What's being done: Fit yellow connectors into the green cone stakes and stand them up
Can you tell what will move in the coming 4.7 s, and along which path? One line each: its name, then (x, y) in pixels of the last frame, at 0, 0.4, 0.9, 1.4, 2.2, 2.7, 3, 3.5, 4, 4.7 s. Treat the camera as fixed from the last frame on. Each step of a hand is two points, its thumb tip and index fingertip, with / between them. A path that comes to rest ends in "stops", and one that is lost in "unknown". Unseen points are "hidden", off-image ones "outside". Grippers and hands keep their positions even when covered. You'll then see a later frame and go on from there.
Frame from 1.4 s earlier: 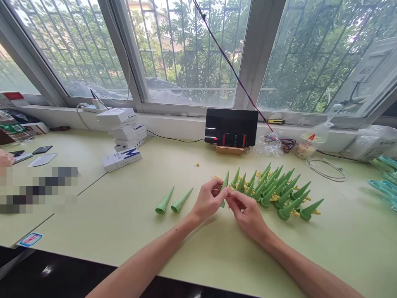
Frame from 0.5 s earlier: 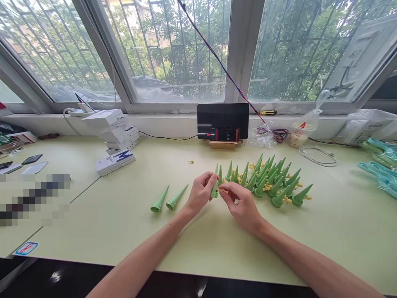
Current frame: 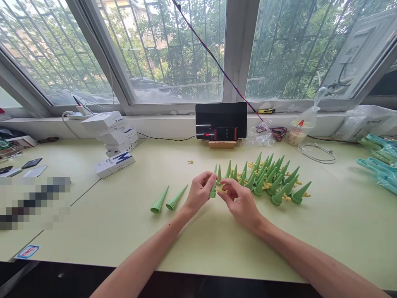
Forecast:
right hand: (220, 192)/(219, 185) (219, 193)/(220, 188) (219, 192)/(221, 193) (219, 192)/(218, 194) (219, 193)/(220, 188) (218, 193)/(221, 192) (219, 192)/(220, 196) (220, 191)/(222, 201) (220, 190)/(226, 206) (219, 192)/(215, 187)

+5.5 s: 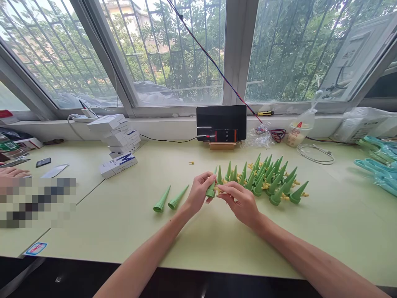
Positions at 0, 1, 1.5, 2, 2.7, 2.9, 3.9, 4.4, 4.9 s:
left hand: (217, 175)/(215, 184) (220, 179)/(217, 188) (221, 181)/(213, 190) (220, 179)/(216, 189) (220, 178)/(217, 188) (220, 179)/(215, 189) (223, 183)/(218, 193) (222, 181)/(215, 192) (220, 177)/(214, 189)
right hand: (222, 194)/(215, 190) (219, 194)/(220, 197) (222, 190)/(228, 203) (221, 188)/(227, 200) (221, 190)/(229, 202) (221, 190)/(229, 203) (219, 190)/(232, 199) (219, 188)/(230, 202) (221, 190)/(229, 203)

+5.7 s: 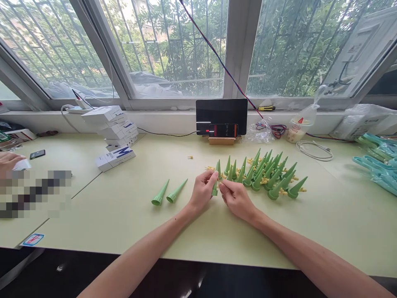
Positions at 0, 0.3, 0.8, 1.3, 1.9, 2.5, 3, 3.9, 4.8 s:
green cone stake: (216, 183) (217, 184) (218, 183) (217, 183) (216, 184) (217, 183) (213, 178) (203, 185) (202, 188)
yellow valve connector: hidden hidden (221, 189) hidden hidden hidden (219, 183) (209, 189) (208, 189)
left hand: (218, 173)/(215, 184) (220, 175)/(212, 186) (223, 176)/(214, 188) (221, 174)/(215, 186) (222, 174)/(218, 185) (221, 174)/(217, 185) (218, 170)/(218, 178) (202, 180)/(204, 175) (191, 167)/(199, 164)
right hand: (220, 185)/(229, 197) (218, 183)/(227, 197) (218, 183)/(229, 197) (220, 184)/(225, 198) (221, 185)/(226, 199) (221, 183)/(226, 198) (224, 178)/(222, 192) (222, 180)/(221, 194) (218, 184)/(218, 203)

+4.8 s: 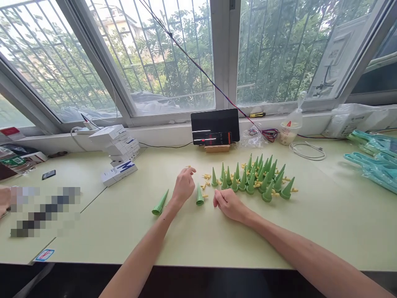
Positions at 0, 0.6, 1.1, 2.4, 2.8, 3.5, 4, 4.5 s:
small yellow connector piece: hidden hidden (189, 168) hidden (210, 189) stops
left hand: (190, 176)/(197, 172) (189, 170)/(190, 164) (186, 172)/(190, 171) (215, 195)/(221, 193) (214, 195)/(216, 192) (207, 188)/(204, 196) (206, 191)/(203, 197) (208, 189)/(209, 192)
right hand: (215, 190)/(217, 209) (214, 195)/(215, 211) (215, 196)/(216, 212) (214, 191)/(215, 198) stops

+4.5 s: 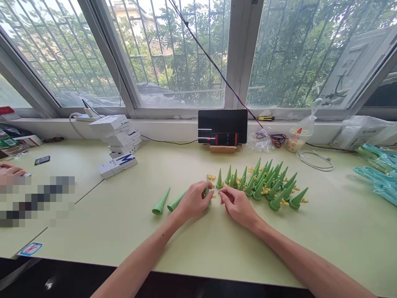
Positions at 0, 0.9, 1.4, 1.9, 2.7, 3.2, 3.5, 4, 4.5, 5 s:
green cone stake: (207, 191) (207, 186) (209, 188) (211, 189) (212, 190) (214, 190) (215, 190) (216, 189) (211, 184) (214, 187)
yellow valve connector: (213, 196) (213, 192) (216, 194) (217, 196) (218, 196) (220, 197) (221, 196) (224, 194) (219, 190) (220, 193)
left hand: (212, 191)/(212, 194) (210, 184)/(213, 179) (212, 186)/(215, 180) (214, 187)/(216, 182) (215, 189)/(217, 182) (217, 191)/(216, 175) (219, 191)/(218, 184) (222, 194)/(224, 190) (218, 189)/(218, 184) (220, 192)/(221, 187)
right hand: (221, 193)/(220, 200) (222, 192)/(220, 194) (219, 195)/(218, 194) (218, 198)/(218, 198) (219, 196)/(219, 202) (220, 193)/(224, 206) (222, 190)/(225, 206) (224, 186)/(230, 207) (221, 192)/(221, 191) (222, 191)/(225, 202)

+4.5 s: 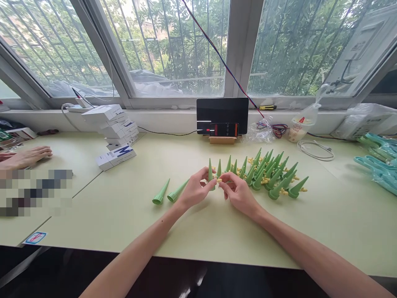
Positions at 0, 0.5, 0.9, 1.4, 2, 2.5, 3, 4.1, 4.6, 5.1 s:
left hand: (217, 179)/(216, 175) (219, 182)/(220, 177) (220, 182)/(220, 178) (220, 182)/(218, 182) (221, 184)/(220, 185) (220, 182)/(217, 183) (221, 183)/(219, 184) stops
right hand: (220, 182)/(220, 182) (221, 181)/(224, 191) (222, 180)/(224, 192) (219, 184)/(220, 189) (221, 181)/(226, 196) (218, 184)/(220, 188) (221, 183)/(224, 194) (220, 184)/(224, 196) (220, 183)/(226, 197) (220, 180)/(229, 193)

